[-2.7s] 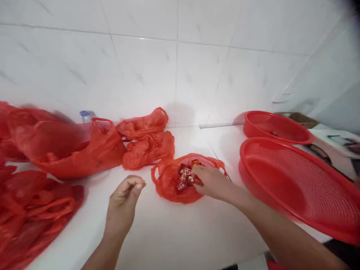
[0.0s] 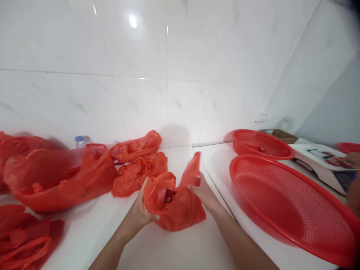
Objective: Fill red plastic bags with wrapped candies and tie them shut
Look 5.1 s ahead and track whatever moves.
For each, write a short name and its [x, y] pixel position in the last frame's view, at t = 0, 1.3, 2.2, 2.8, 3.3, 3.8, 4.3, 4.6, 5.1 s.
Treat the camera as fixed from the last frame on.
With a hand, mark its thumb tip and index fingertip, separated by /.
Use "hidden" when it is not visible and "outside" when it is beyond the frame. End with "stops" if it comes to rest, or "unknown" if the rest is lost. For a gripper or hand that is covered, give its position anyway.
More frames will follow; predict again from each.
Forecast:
red plastic bag: [175, 204] [173, 204] [171, 210] [172, 210] [172, 211] [171, 211] [170, 212] [172, 210] [174, 199]
left hand: [164, 212]/[158, 183] [157, 189]/[156, 186] [158, 182]/[159, 180] [168, 188]/[160, 173] [159, 183]/[161, 182] [157, 182]/[159, 181] [160, 187]/[160, 189] [161, 187]/[161, 190] [146, 184]/[147, 188]
right hand: [187, 184]/[190, 171] [184, 175]/[185, 176] [174, 178]/[167, 185] [172, 179]/[167, 182] [172, 181]/[173, 186] [170, 190]/[171, 184] [174, 188]/[170, 186] [175, 188]/[171, 182] [193, 173]/[193, 171]

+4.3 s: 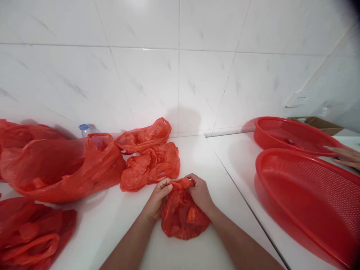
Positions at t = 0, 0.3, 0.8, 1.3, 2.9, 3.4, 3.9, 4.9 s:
red plastic bag: [184, 211] [186, 211] [188, 198] [191, 197] hidden hidden hidden hidden
left hand: [173, 186]/[172, 187] [174, 186]/[173, 188] [157, 182]/[158, 185] [173, 183]/[167, 189] outside [97, 251]/[104, 241] [152, 194]/[153, 182] [152, 180]/[147, 169]
right hand: [187, 185]/[183, 182] [190, 186]/[185, 179] [210, 169]/[209, 167] [210, 169]/[209, 169] unknown

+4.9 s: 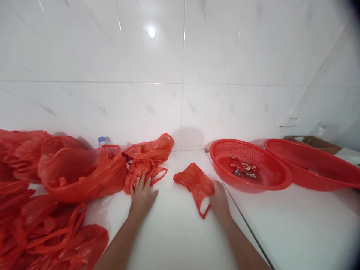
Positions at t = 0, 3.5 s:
left hand: [154, 190]/[150, 178] [181, 212]/[186, 198]

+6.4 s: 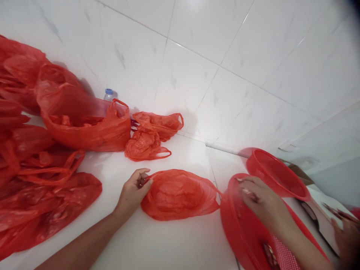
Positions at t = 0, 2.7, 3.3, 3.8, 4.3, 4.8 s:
handful of wrapped candies: [250, 196] [168, 190] stops
handful of wrapped candies: [271, 255] [244, 193] [184, 196] [180, 194] stops
right hand: [241, 195]/[234, 194] [250, 198]/[242, 188] [197, 206]/[183, 188] [245, 217]/[248, 215] unknown

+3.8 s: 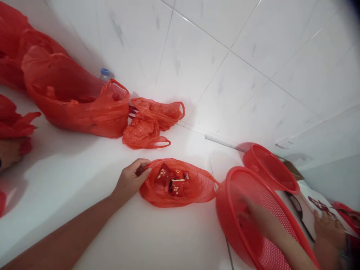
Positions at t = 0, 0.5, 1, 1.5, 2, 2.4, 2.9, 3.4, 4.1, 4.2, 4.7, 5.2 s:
red plastic bag: [177, 184] [177, 184] [174, 183] [178, 183] [179, 182] [199, 180] [185, 180] [175, 180] [172, 175] [172, 177] [174, 177] [167, 181]
left hand: [151, 169]/[151, 165] [151, 168]/[150, 165] [150, 169]/[151, 166] [150, 169]/[149, 163] [152, 170]/[151, 157] [172, 126]/[167, 99] [138, 177]/[128, 147] [162, 168]/[165, 163] [161, 151]/[166, 152] [164, 153]/[167, 153] [165, 158]/[166, 156] [167, 160]/[168, 158]

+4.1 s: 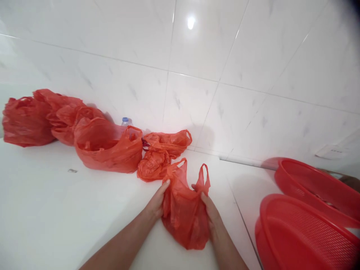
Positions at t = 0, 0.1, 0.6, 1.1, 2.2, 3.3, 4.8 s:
red plastic bag: [186, 210] [187, 212] [188, 212] [181, 218] [185, 218] [185, 225] [189, 221]
left hand: [173, 182]/[178, 182] [175, 184]/[179, 184] [177, 190]/[178, 186] [179, 192]/[179, 189] unknown

